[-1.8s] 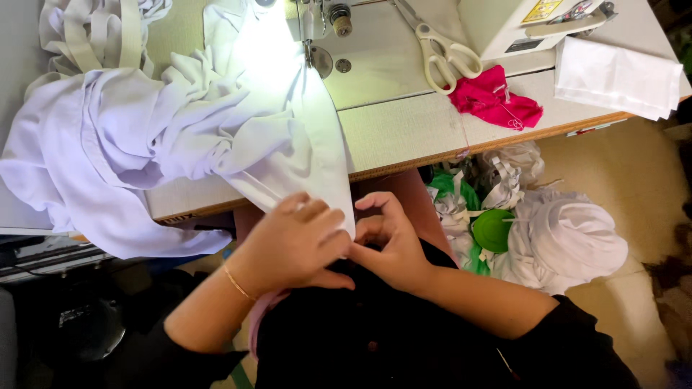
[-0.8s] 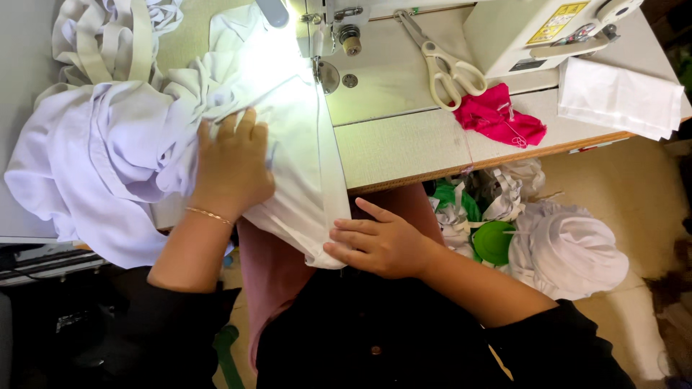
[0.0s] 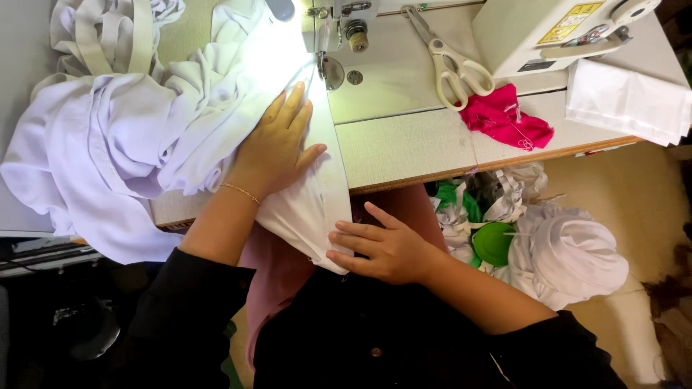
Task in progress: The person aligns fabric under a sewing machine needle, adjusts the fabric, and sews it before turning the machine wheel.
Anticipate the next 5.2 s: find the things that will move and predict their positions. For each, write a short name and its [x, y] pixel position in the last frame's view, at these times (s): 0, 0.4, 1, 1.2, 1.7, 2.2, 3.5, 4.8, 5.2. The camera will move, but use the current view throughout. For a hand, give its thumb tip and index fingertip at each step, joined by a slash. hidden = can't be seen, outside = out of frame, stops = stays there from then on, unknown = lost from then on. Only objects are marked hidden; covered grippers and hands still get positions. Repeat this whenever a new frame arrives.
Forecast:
white fabric garment: [195, 135] [195, 133] [198, 132] [197, 134] [191, 126] [199, 121] [196, 127] stops
left hand: [327, 146]/[309, 104] [318, 126]/[299, 80] [326, 150]/[322, 110] [329, 160]/[326, 116] [327, 141]/[322, 102] [329, 173]/[326, 139] [331, 174]/[312, 139] [336, 185]/[331, 135] [334, 182]/[324, 137]
right hand: [345, 264]/[330, 257] [348, 265]/[330, 259] [339, 261]/[324, 257] [336, 263]/[323, 259] [338, 246]/[325, 240] [350, 211]/[342, 207] [342, 230]/[345, 204] [340, 233]/[327, 228] [335, 239]/[322, 234]

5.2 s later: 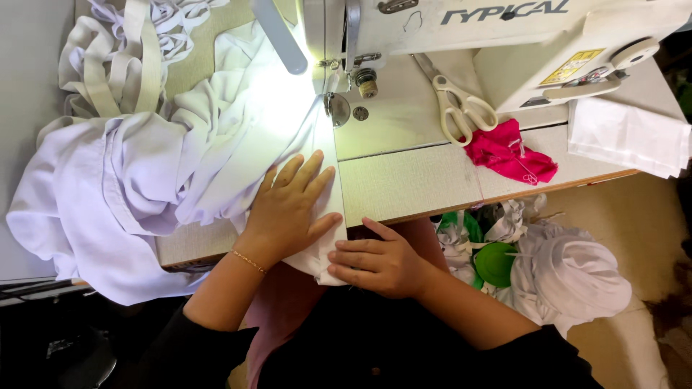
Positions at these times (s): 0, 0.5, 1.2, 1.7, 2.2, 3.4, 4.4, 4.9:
white fabric garment: [203, 168] [199, 160] [192, 155] [193, 154] [190, 154] [185, 154] [179, 154] [173, 153]
left hand: [340, 216]/[329, 171] [338, 194]/[329, 151] [337, 163]/[322, 124] [346, 204]/[324, 189] [339, 205]/[317, 173] [334, 177]/[338, 150] [322, 146]/[315, 104] [327, 131]/[313, 103]
right hand: [343, 279]/[330, 274] [343, 254]/[332, 246] [343, 220]/[333, 210] [343, 196]/[332, 183] [337, 193]/[330, 184] [337, 204]/[334, 197] [336, 164]/[342, 166] [339, 165]/[333, 155]

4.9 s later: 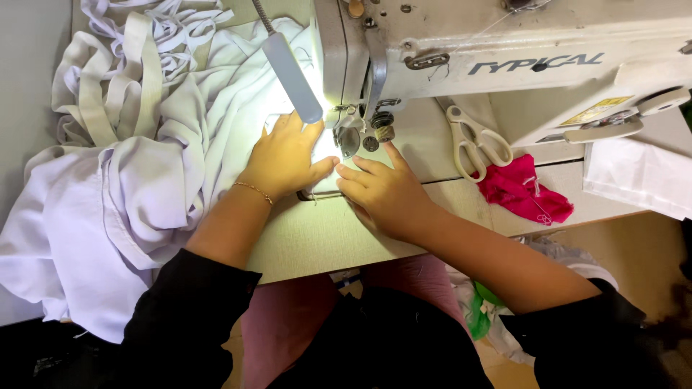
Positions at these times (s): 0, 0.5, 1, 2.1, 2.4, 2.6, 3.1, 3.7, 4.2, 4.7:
sewing machine reverse lever: [603, 131] [603, 131] [603, 131] [576, 147] [590, 142] [605, 130] [576, 147] [606, 130] stops
left hand: [335, 159]/[321, 128] [332, 156]/[319, 131] [333, 153]/[315, 129] [340, 155]/[312, 138] [345, 162]/[317, 137] [344, 164]/[314, 142] [340, 162]/[315, 135] [343, 167]/[316, 140] [345, 162]/[323, 128] [340, 158]/[310, 152]
right hand: [346, 196]/[340, 186] [348, 190]/[339, 181] [348, 188]/[339, 175] [542, 162]/[544, 150] [542, 161]/[556, 144] [542, 165]/[575, 135] [539, 168]/[545, 150] [526, 181]/[554, 153] [402, 210]/[403, 200] outside

